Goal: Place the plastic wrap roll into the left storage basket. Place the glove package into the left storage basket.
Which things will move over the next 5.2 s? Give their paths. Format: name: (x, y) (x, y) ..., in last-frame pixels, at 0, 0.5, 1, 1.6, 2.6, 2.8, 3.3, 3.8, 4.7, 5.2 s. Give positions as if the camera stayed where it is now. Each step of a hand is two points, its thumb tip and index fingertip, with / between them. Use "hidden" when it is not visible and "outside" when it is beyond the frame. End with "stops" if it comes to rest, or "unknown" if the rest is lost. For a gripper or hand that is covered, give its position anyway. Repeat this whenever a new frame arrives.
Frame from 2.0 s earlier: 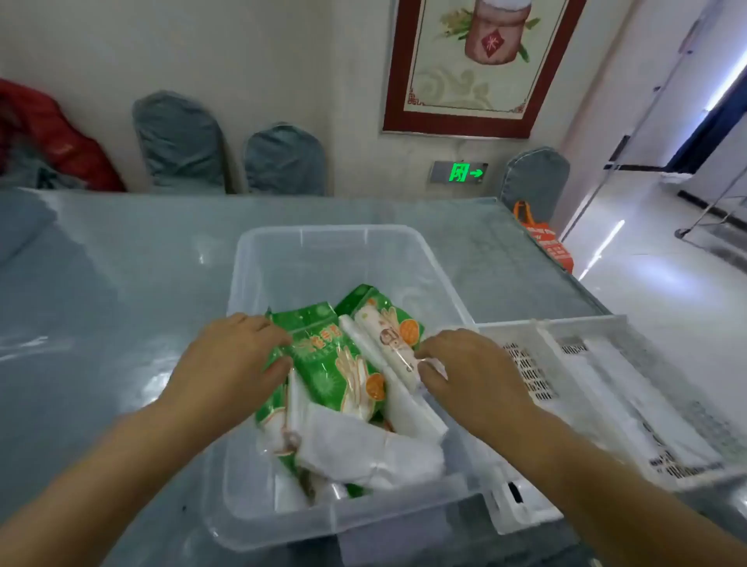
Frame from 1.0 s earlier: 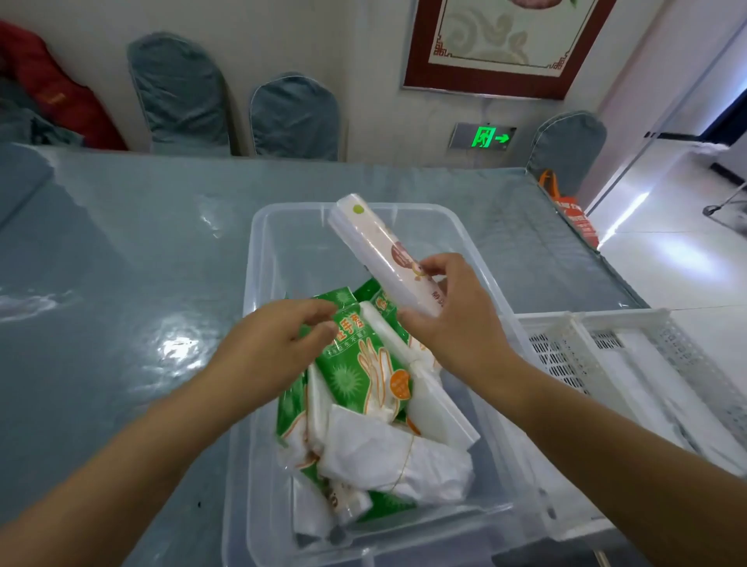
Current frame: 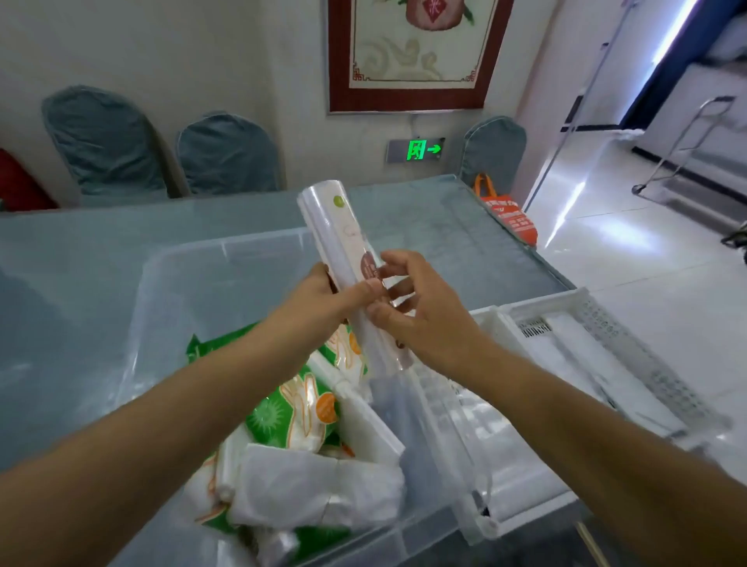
printed plastic wrap roll: (355, 278) (515, 305) (506, 438) (519, 443) stops
green glove package: (292, 403) (292, 403) (292, 403) (292, 403) (292, 403) (279, 385) (265, 366) (213, 276) outside (133, 270)
green glove package: (216, 347) (216, 347) (216, 347) (216, 347) (216, 347) (216, 347) (216, 347) (216, 347) (203, 393) (183, 242)
left hand: (377, 283)/(368, 264) (517, 295)/(484, 274) (516, 390)/(513, 366) (510, 377)/(504, 357) (166, 406)/(165, 379) (157, 417)/(166, 391) (178, 421)/(163, 372) (202, 315)/(204, 301) outside (161, 280)/(172, 268)
right hand: (363, 303)/(373, 255) (518, 334)/(513, 303) (535, 446)/(510, 424) (526, 382)/(504, 369) (266, 355)/(260, 344) (266, 336)/(257, 324) (238, 301)/(252, 307) (232, 186)/(234, 203) (203, 374)/(209, 384) (197, 279)/(211, 284)

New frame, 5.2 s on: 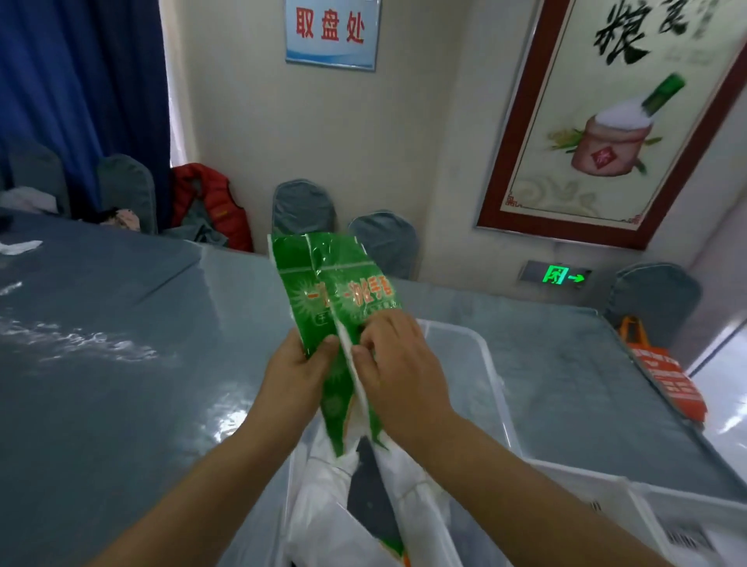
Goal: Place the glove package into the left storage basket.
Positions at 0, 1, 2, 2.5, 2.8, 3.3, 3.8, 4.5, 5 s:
green glove package: (317, 321) (577, 348) (533, 450) (547, 465) (546, 464) (560, 463) (564, 464) (577, 466) (577, 466)
green glove package: (364, 316) (669, 452) (603, 518) (586, 531) (581, 523) (581, 521) (591, 522) (592, 543) (592, 543)
green glove package: (434, 416) (434, 416) (434, 416) (434, 416) (434, 416) (434, 416) (434, 416) (434, 416) (431, 434)
left hand: (333, 335)/(342, 329) (625, 418)/(620, 415) (594, 540)/(610, 477) (611, 563)/(584, 491) (604, 551)/(582, 481) (603, 554)/(573, 474) (589, 523)/(549, 454) (525, 424)/(504, 406) (321, 423)/(307, 412)
right hand: (358, 343)/(366, 350) (685, 459)/(661, 435) (599, 489)/(583, 467) (604, 474)/(581, 470) (598, 469)/(579, 469) (627, 502)/(627, 494) (624, 477)/(614, 466) (570, 393)/(567, 396) (433, 406)/(437, 411)

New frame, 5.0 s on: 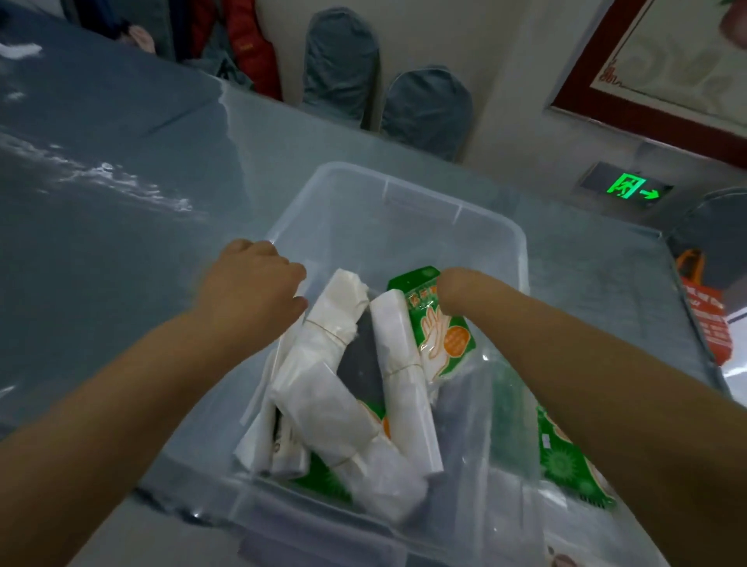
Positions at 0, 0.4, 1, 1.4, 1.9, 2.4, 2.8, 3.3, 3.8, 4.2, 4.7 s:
green glove package: (434, 325) (423, 318) (438, 284) (648, 343) (744, 447) (651, 465) (644, 457) (700, 466) (693, 475) (730, 492) outside
left hand: (310, 288)/(299, 276) (307, 293)/(294, 289) (389, 260)/(360, 175) (612, 242)/(639, 228) (614, 380)/(631, 382) (543, 480)/(566, 423) (546, 463)/(572, 419) (543, 470)/(562, 434) (538, 516)/(530, 499) (537, 515)/(535, 493) (522, 513)/(524, 496)
right hand: (443, 298)/(447, 304) (440, 307)/(440, 312) (485, 291)/(513, 284) (645, 398)/(640, 350) (675, 435)/(684, 434) (612, 441)/(610, 437) (598, 403)/(600, 404) (609, 468)/(602, 459) (582, 533)/(576, 515) (584, 533)/(579, 516) (593, 538)/(579, 522)

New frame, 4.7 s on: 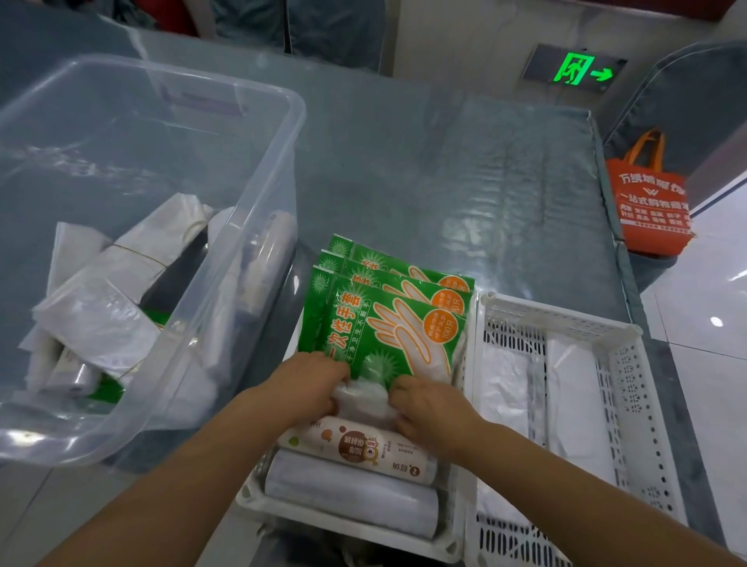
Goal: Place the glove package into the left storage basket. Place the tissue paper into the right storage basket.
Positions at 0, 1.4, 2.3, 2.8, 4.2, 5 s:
loose clear plastic gloves: (366, 401) (399, 303) (402, 320) (387, 329) (379, 330) (379, 330)
banded white tissue bundle: (219, 292) (219, 292) (219, 292) (219, 292) (191, 285) (118, 225)
left hand: (330, 401)/(341, 387) (346, 394)/(350, 356) (367, 324)/(358, 317) (358, 323)/(360, 312) outside outside
right hand: (389, 415)/(388, 403) (443, 293)/(455, 298) (419, 302)/(421, 296) (395, 337)/(402, 283) (156, 231)/(168, 231) (83, 220)/(108, 210)

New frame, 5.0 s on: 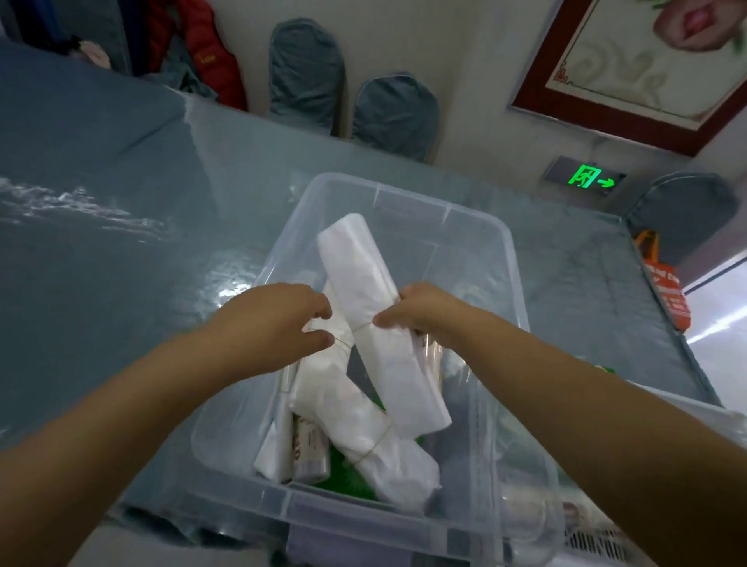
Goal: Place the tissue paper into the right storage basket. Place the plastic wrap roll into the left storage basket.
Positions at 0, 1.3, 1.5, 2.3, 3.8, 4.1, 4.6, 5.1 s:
banded white tissue bundle: (381, 325) outside outside outside outside stops
flat folded white tissue: outside outside outside outside (730, 517) stops
printed plastic wrap roll: (432, 357) (432, 357) (432, 357) (432, 357) (432, 357) (432, 357) (432, 357) (420, 336)
left hand: (337, 331)/(335, 307) outside (743, 531)/(742, 533) (741, 489)/(738, 474) outside (672, 386)/(658, 383) (346, 315)/(336, 306) (340, 316)/(333, 306)
right hand: (374, 324)/(389, 316) outside outside outside outside (711, 373)/(699, 366) (439, 291)/(428, 287) (410, 347)/(432, 319)

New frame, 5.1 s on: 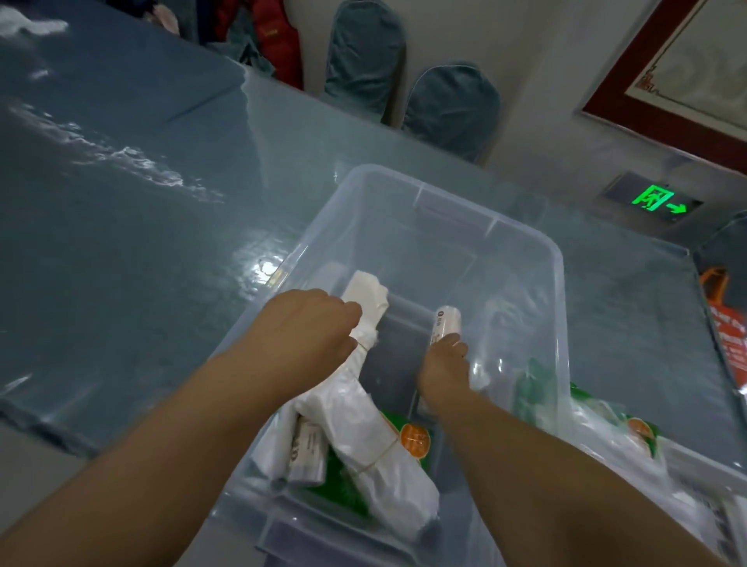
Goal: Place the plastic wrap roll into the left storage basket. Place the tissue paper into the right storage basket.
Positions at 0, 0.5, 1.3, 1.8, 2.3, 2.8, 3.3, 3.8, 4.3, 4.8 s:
printed plastic wrap roll: (441, 351) (412, 290) (648, 551) (578, 565) (578, 547) (599, 561) (595, 558) (595, 558) hidden hidden
banded white tissue bundle: (371, 454) (371, 454) (371, 454) (371, 454) (371, 454) (371, 454) (371, 454) (371, 454) (371, 454) (360, 385)
left hand: (358, 325)/(353, 312) (365, 329)/(360, 315) outside/(650, 565) outside/(554, 547) (577, 566)/(562, 507) outside/(588, 522) outside/(652, 548) (495, 446)/(486, 423) (285, 336)/(299, 310) (292, 346)/(304, 325)
right hand: (429, 362)/(457, 337) (405, 309)/(425, 291) outside/(680, 553) outside outside outside (688, 554)/(686, 545) (669, 444)/(653, 438) (363, 390)/(368, 360) (361, 368)/(361, 351)

